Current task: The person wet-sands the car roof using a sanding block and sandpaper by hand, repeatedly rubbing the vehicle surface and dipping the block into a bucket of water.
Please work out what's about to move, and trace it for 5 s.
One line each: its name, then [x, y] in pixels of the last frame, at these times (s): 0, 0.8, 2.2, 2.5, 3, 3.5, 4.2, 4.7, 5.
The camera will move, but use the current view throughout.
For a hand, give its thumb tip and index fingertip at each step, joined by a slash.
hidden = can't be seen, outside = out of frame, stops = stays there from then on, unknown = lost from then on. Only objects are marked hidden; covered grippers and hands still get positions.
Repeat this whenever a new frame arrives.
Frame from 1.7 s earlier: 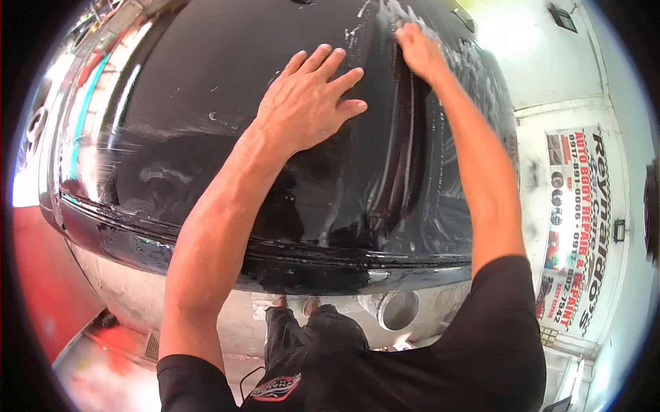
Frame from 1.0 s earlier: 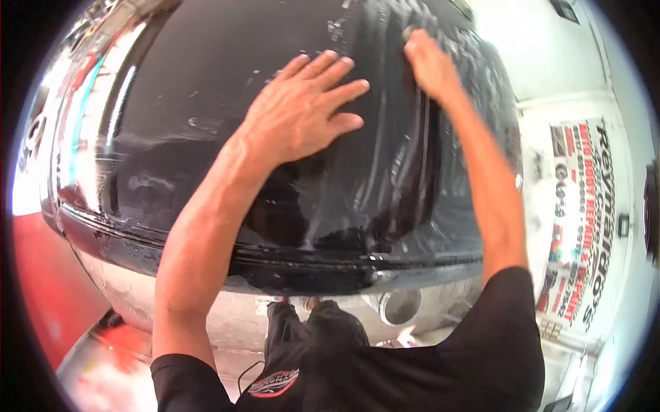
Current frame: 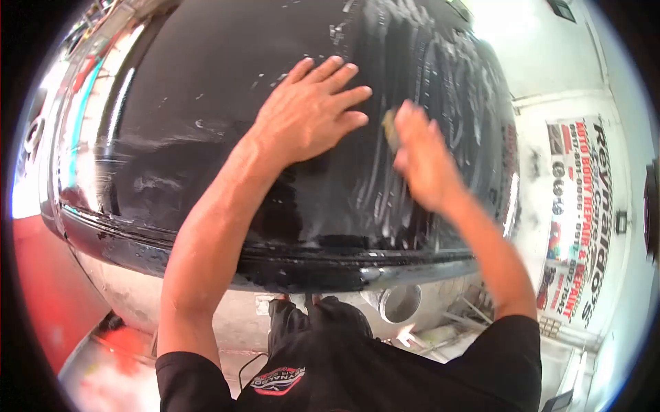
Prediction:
sanding block wrapped in gray sandpaper: [396, 128] [434, 89] [434, 117] [430, 37] [412, 43] [433, 229] [456, 197] [451, 46] [455, 155]
right hand: [398, 156]/[402, 115] [436, 105]/[436, 81] [434, 139]/[437, 107] [426, 35]/[431, 31] [413, 51]/[413, 34] [426, 243]/[433, 208] [452, 216]/[460, 185] [445, 48]/[450, 41] [454, 167]/[457, 139]

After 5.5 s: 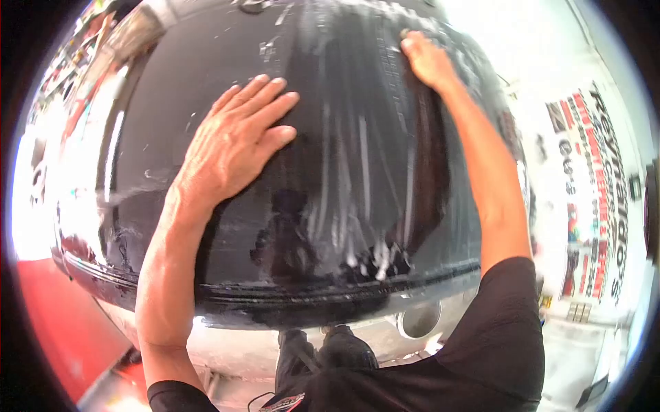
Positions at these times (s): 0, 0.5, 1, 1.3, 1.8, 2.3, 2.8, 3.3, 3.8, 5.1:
sanding block wrapped in gray sandpaper: [408, 40] [478, 264] [477, 345] [467, 340] [460, 328] [457, 328] [448, 332] [424, 319] [394, 308] [510, 238]
left hand: [286, 129]/[285, 93] [298, 124]/[279, 72] [514, 258]/[515, 223] [518, 265]/[520, 238] [359, 205]/[322, 166] [503, 228]/[507, 200] [517, 249]/[522, 235] [504, 227]/[507, 203] [498, 204]/[499, 179] [488, 235]/[498, 213]
right hand: [404, 41]/[406, 35] [484, 286]/[477, 253] [483, 347]/[478, 338] [476, 342]/[468, 335] [468, 329]/[463, 325] [460, 332]/[459, 328] [445, 336]/[446, 334] [424, 318]/[424, 318] [396, 309]/[396, 307] [550, 267]/[529, 252]

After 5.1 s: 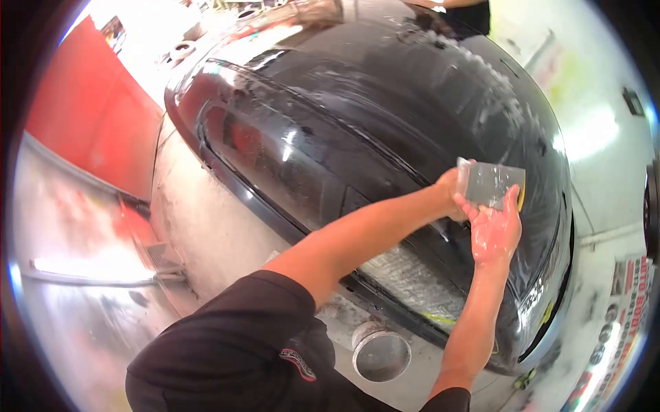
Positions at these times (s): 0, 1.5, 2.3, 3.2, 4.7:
sanding block wrapped in gray sandpaper: [491, 185] [400, 107] [321, 75] [361, 37] [384, 26]
left hand: [479, 208]/[495, 193] [324, 78]/[316, 56] [313, 91]/[325, 53] [360, 41]/[366, 33] [387, 26]/[385, 25]
right hand: [518, 186]/[496, 171] [384, 111]/[396, 99] [335, 47]/[317, 71] [381, 58]/[393, 62] [382, 65]/[395, 60]

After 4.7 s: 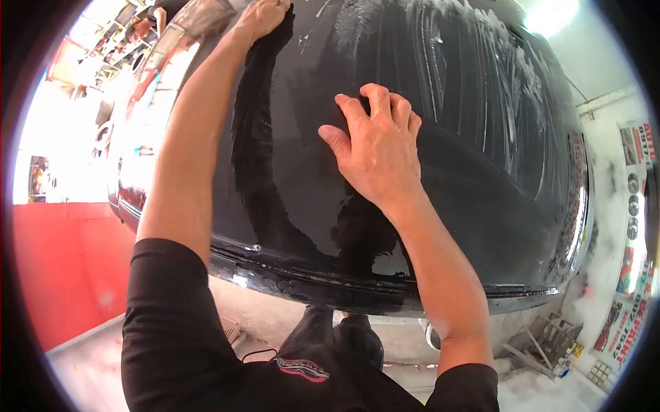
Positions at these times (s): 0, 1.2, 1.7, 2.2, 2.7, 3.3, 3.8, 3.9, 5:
sanding block wrapped in gray sandpaper: [280, 9] [281, 8] [253, 69] [280, 20] hidden hidden [267, 120] [296, 26] [301, 110]
left hand: [285, 9]/[281, 6] [283, 9]/[287, 0] [247, 72]/[260, 58] [276, 28]/[284, 16] outside outside [255, 133]/[274, 110] [291, 31]/[297, 23] [295, 126]/[306, 99]

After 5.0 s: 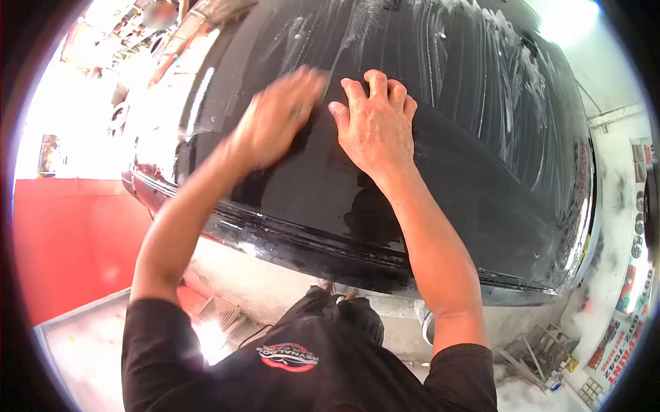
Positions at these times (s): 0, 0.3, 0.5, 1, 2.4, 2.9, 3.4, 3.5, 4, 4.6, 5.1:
sanding block wrapped in gray sandpaper: [311, 91] [330, 21] [331, 19] [336, 15] hidden [282, 156] [295, 48] [298, 34] [287, 52] [272, 77] [316, 45]
left hand: [305, 103]/[316, 82] [324, 24]/[328, 17] outside [336, 16]/[341, 6] [352, 9]/[349, 11] [279, 177]/[288, 138] outside [292, 44]/[296, 26] [288, 2]/outside [262, 89]/[277, 68] [310, 56]/[321, 40]
right hand: [338, 104]/[352, 85] [339, 104]/[355, 88] [341, 109]/[356, 94] [339, 106]/[356, 87] [355, 105]/[355, 87] [346, 102]/[354, 90] [344, 105]/[354, 87] stops

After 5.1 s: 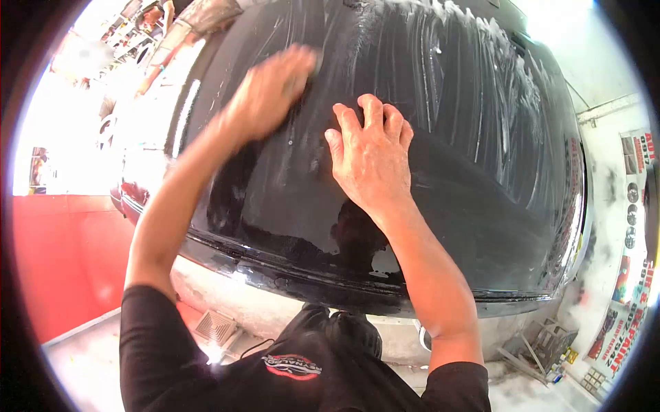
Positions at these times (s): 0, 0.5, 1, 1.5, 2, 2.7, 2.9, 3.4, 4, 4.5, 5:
sanding block wrapped in gray sandpaper: [304, 66] [323, 62] [341, 59] [333, 93] [335, 52] [338, 13] [332, 4] [317, 39] [306, 44] [285, 43] [267, 43]
left hand: [298, 79]/[309, 60] outside [327, 74]/[342, 55] [325, 103]/[343, 82] outside [335, 20]/[336, 12] [333, 7]/[337, 0] [310, 52]/[318, 36] [298, 57]/[301, 36] outside [258, 53]/[262, 38]
right hand: [333, 134]/[343, 112] [343, 132]/[349, 114] [340, 125]/[362, 89] [340, 126]/[363, 86] [339, 127]/[367, 86] [336, 129]/[361, 89] [333, 132]/[356, 88] [333, 130]/[355, 88] [332, 132]/[355, 89] [330, 132]/[356, 89] [327, 135]/[347, 91]

